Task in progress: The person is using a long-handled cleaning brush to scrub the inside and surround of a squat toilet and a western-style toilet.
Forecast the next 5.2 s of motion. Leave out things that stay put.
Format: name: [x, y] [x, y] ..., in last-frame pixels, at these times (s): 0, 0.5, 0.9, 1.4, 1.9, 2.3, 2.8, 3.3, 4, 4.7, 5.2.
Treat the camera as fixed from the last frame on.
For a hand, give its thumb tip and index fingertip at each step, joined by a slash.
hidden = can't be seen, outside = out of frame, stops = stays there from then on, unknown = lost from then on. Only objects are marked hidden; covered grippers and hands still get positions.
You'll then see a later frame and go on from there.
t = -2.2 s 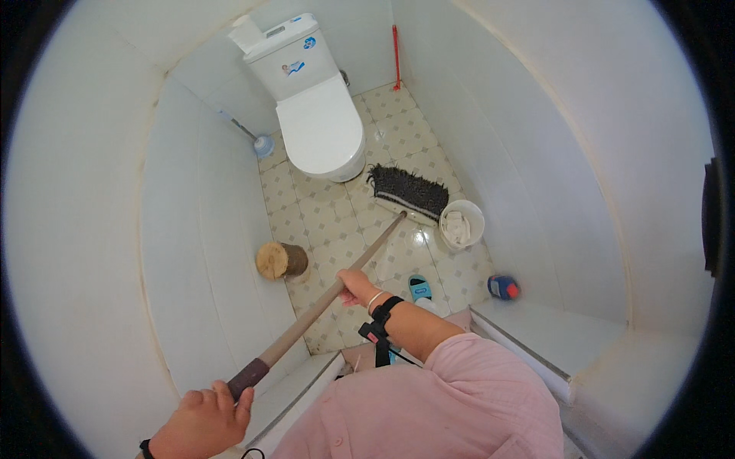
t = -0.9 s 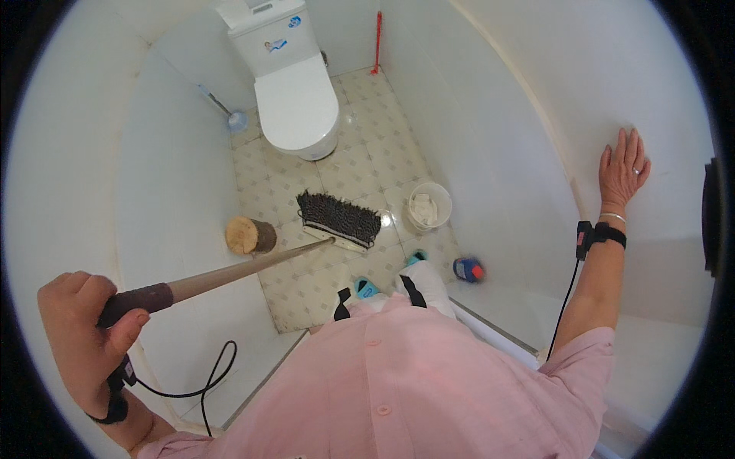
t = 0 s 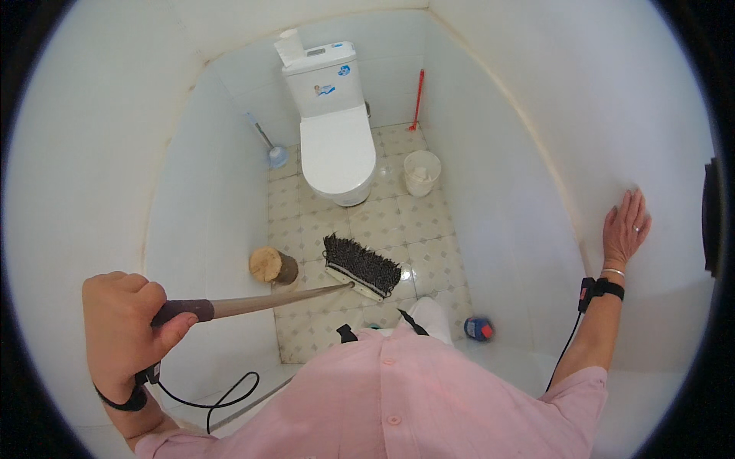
long-handled mop with dark string head: [281, 298] [275, 257] [255, 240] [285, 351] [272, 360] [305, 295] [381, 261] [385, 321] [309, 417] [383, 322] [400, 288]
left hand: [185, 321]/[149, 314] [187, 316]/[141, 304] [173, 335]/[143, 304] outside unknown
right hand: [619, 206]/[630, 187] [605, 154]/[610, 136] [408, 245]/[413, 244] [299, 337]/[299, 341] [267, 367]/[270, 369] [295, 310]/[301, 304] [365, 271]/[367, 270] [367, 319]/[366, 322] [282, 412]/[285, 412] [365, 338]/[381, 327] [389, 305]/[401, 297]

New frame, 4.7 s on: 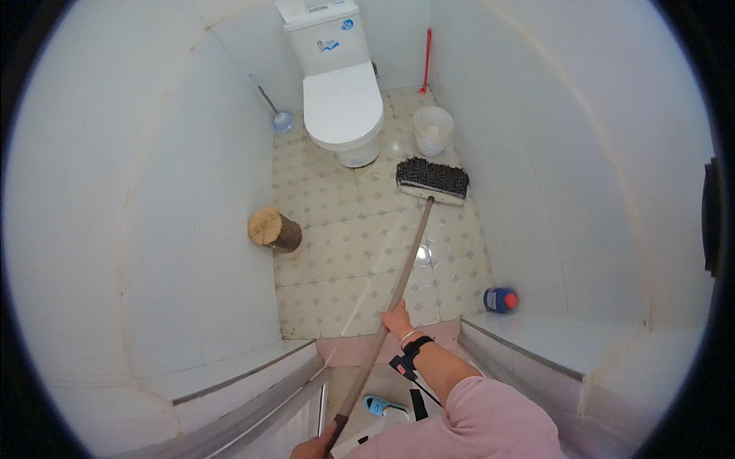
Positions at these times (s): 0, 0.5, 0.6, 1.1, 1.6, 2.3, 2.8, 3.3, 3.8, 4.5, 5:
long-handled mop with dark string head: [401, 287] [421, 248] [418, 252] [417, 342] [356, 429] [413, 346] [410, 383] [352, 420] [372, 377] [415, 342] [357, 293]
small white plastic waste bin: [433, 130] [438, 115] [433, 118] [436, 127] stops
left hand: [328, 455]/[334, 424] [375, 414]/[378, 379] [373, 417]/[377, 385] outside/[353, 454] outside outside outside outside outside outside/[302, 457] outside/[310, 435]
right hand: [382, 308]/[401, 295] [409, 269]/[422, 259] [409, 272]/[421, 263] [400, 347]/[412, 338] [328, 435]/[332, 434] [399, 354]/[403, 355] [402, 377]/[402, 383] [336, 407]/[337, 412] [348, 371]/[348, 373] [392, 322]/[393, 324] [348, 297]/[351, 298]

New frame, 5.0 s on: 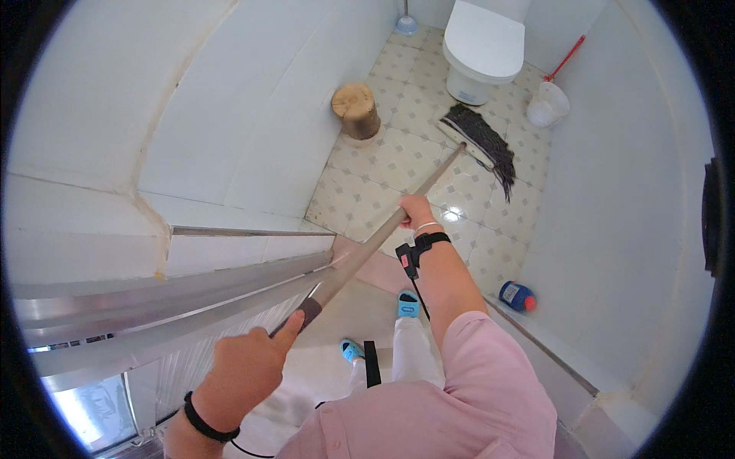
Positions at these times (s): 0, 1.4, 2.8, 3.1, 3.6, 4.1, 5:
long-handled mop with dark string head: [424, 188] [389, 219] [315, 307] [324, 252] [330, 224] [358, 154] [303, 291]
wooden log stump: [356, 110] [356, 110] [356, 110] [301, 129] [307, 103] [345, 61] [344, 74]
left hand: [269, 354]/[292, 317] [255, 414]/[269, 378] outside/[253, 440] [277, 425]/[275, 398] [273, 401]/[275, 372] [293, 324]/[300, 282] outside/[256, 443]
right hand: [398, 198]/[400, 202] [370, 240]/[372, 247] [307, 321]/[312, 327] [321, 271]/[325, 275] [332, 242]/[337, 248] [361, 187]/[365, 188] [307, 302]/[312, 308]

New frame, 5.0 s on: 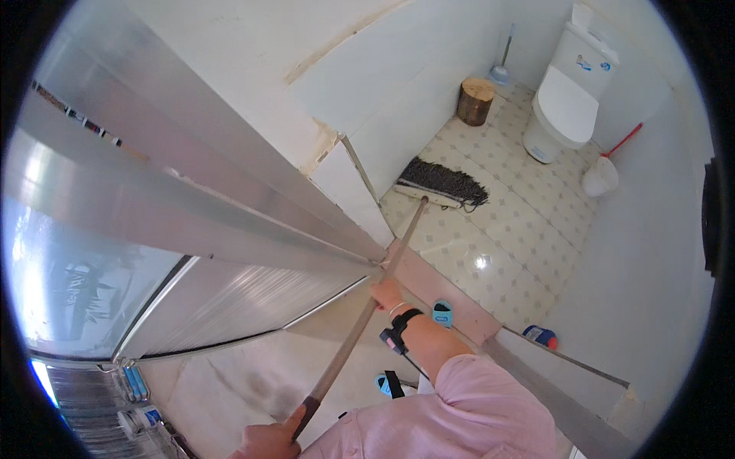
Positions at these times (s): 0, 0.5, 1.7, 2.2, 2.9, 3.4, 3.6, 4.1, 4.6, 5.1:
long-handled mop with dark string head: [390, 270] [391, 274] [445, 186] [439, 202] [366, 314] [403, 253] [437, 201] [452, 168] [400, 235] [347, 299]
wooden log stump: [475, 101] [475, 101] [471, 82] [463, 104] [488, 92] stops
left hand: [289, 437]/[304, 404] [272, 452]/[279, 428] [380, 317]/[386, 284] [390, 308]/[396, 278] [298, 423]/[306, 399] [324, 385]/[329, 358] [367, 319]/[375, 287] [394, 268]/[402, 237] [312, 352]/[316, 321] [248, 427]/[245, 402]
right hand: [374, 281]/[375, 288] [372, 291]/[375, 298] [431, 205]/[435, 209] [431, 209]/[440, 205] [358, 320]/[373, 308] [385, 274]/[402, 262] [420, 220]/[437, 212] [432, 196]/[442, 186] [383, 247]/[397, 247] [349, 289]/[351, 291]

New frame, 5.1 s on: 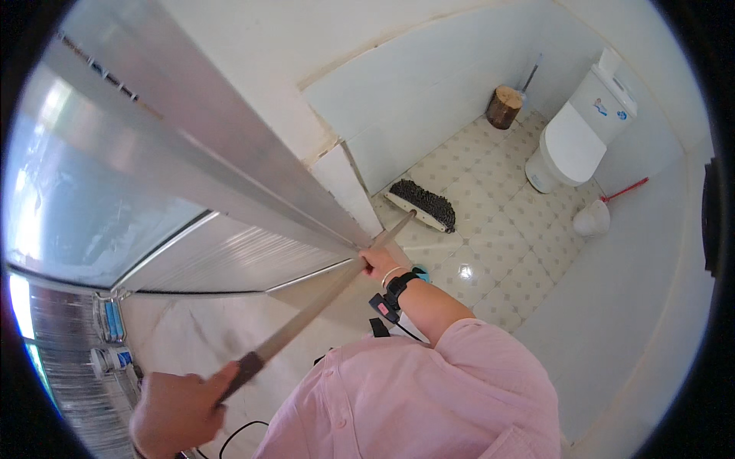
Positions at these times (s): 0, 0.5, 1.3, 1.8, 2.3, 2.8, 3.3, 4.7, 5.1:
long-handled mop with dark string head: [380, 243] [423, 220] [474, 136] [478, 137] [494, 102] [479, 108] [505, 108] [484, 97] [491, 91]
left hand: [221, 414]/[221, 372] [161, 458]/[136, 426] [609, 70]/[581, 74] unknown
right hand: [358, 248]/[361, 250] [387, 229]/[388, 235] [427, 187]/[427, 190] [417, 202]/[418, 203] [433, 171]/[433, 170] [419, 169]/[418, 173] [431, 169]/[431, 171] [442, 163]/[443, 166] [462, 144]/[460, 150]

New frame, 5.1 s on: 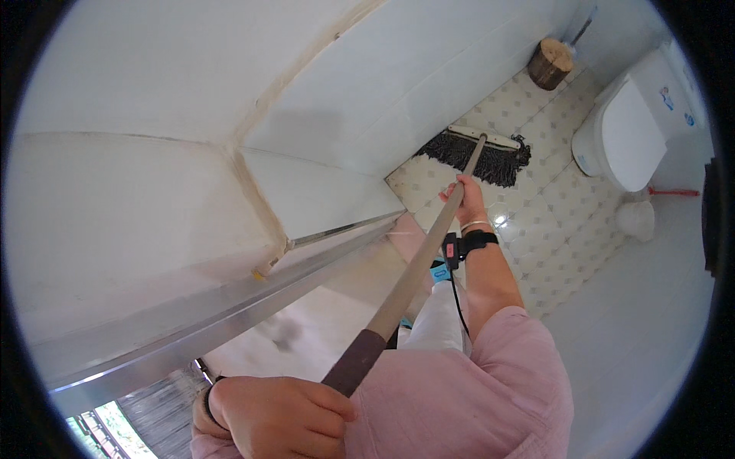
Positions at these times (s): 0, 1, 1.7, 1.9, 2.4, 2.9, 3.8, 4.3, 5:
long-handled mop with dark string head: [467, 172] [432, 248] [437, 217] [442, 193] [437, 208] [524, 309] [455, 244] [432, 279] [379, 423]
right hand: [459, 172]/[456, 178] [424, 233]/[422, 236] [433, 211]/[431, 214] [445, 191]/[443, 195] [436, 203]/[436, 205] [431, 260]/[426, 264] [441, 223]/[441, 226] [396, 254]/[396, 261] [403, 319]/[399, 319]

